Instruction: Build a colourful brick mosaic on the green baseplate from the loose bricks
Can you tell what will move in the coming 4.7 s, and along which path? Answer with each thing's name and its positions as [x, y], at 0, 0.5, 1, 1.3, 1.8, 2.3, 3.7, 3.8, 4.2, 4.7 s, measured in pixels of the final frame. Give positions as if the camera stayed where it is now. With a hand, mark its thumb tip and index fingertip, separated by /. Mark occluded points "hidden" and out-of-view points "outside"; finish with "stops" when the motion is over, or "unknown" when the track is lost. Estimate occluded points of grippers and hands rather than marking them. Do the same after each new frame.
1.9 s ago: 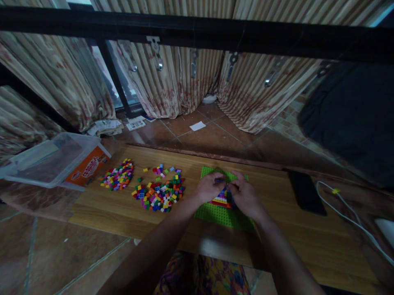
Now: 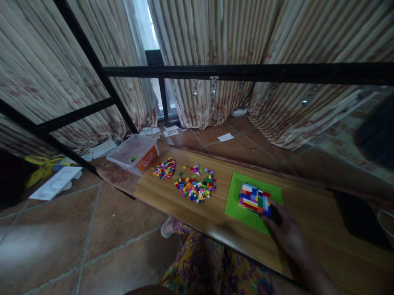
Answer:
small light blue brick: hidden hidden hidden hidden hidden hidden [230, 212] [241, 213] [259, 198] [249, 190]
right hand: [264, 215]/[267, 201] [266, 220]/[272, 208] unknown

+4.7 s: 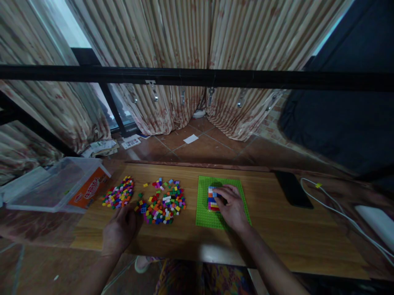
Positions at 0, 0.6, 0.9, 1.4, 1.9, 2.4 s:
right hand: [217, 196]/[212, 191] [214, 192]/[218, 183] stops

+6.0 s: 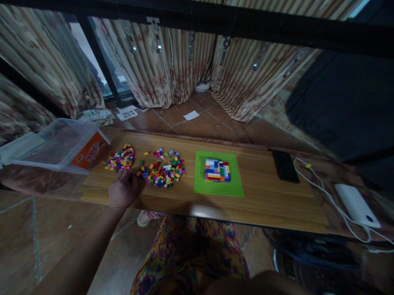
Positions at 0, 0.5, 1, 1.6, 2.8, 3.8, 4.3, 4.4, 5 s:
small white brick: hidden hidden hidden [164, 169] [218, 171] [213, 169] [213, 169] [213, 170] hidden

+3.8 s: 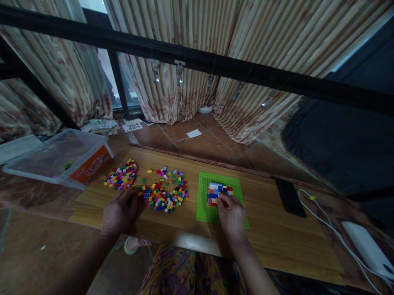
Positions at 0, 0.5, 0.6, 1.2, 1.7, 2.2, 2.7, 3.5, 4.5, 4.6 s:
small yellow-orange brick: hidden hidden hidden hidden hidden [180, 200] [184, 206] [185, 210] [221, 194] [221, 194]
right hand: [220, 198]/[218, 195] [218, 197]/[216, 197] [217, 197]/[216, 197] [193, 239]/[186, 238] [180, 219]/[175, 217] [182, 200]/[180, 201] [187, 204]/[182, 205] [186, 212]/[183, 214] [224, 194]/[222, 195] [223, 196]/[220, 195]

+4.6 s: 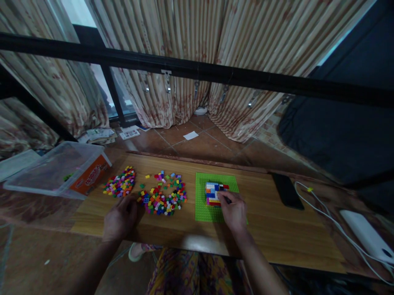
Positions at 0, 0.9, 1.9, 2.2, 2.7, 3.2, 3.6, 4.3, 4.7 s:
right hand: [220, 195]/[218, 194] [219, 193]/[221, 191] [213, 188]/[216, 190] [213, 189]/[217, 191] [212, 199]/[211, 174] [221, 202]/[219, 176] [183, 214]/[181, 212] [159, 202]/[155, 201] [167, 203]/[166, 200]

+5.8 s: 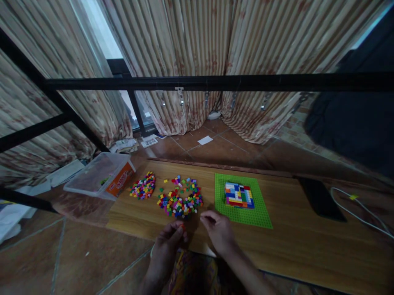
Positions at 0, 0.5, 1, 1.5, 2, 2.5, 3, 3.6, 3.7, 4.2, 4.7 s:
small red-orange brick: [181, 225] [169, 218] [166, 215] [176, 214] [191, 221] [171, 226] hidden hidden hidden hidden hidden
small lime green brick: hidden hidden hidden [188, 180] [209, 216] [197, 211] hidden hidden hidden hidden hidden
left hand: [184, 228]/[184, 227] [172, 219]/[173, 217] [169, 216]/[169, 215] [178, 217]/[177, 215] [194, 223]/[193, 223] [172, 227]/[174, 224] [169, 227]/[171, 222] [170, 225]/[172, 221] [170, 226]/[172, 221] [170, 227]/[176, 216] [175, 228]/[182, 216]
right hand: [201, 217]/[199, 219] [193, 195]/[189, 196] [186, 182]/[183, 184] [190, 182]/[186, 182] [210, 217]/[208, 214] [201, 212]/[197, 210] [210, 200]/[206, 199] [202, 212]/[196, 209] [200, 216]/[194, 214] [197, 213]/[191, 209] [196, 214]/[188, 212]

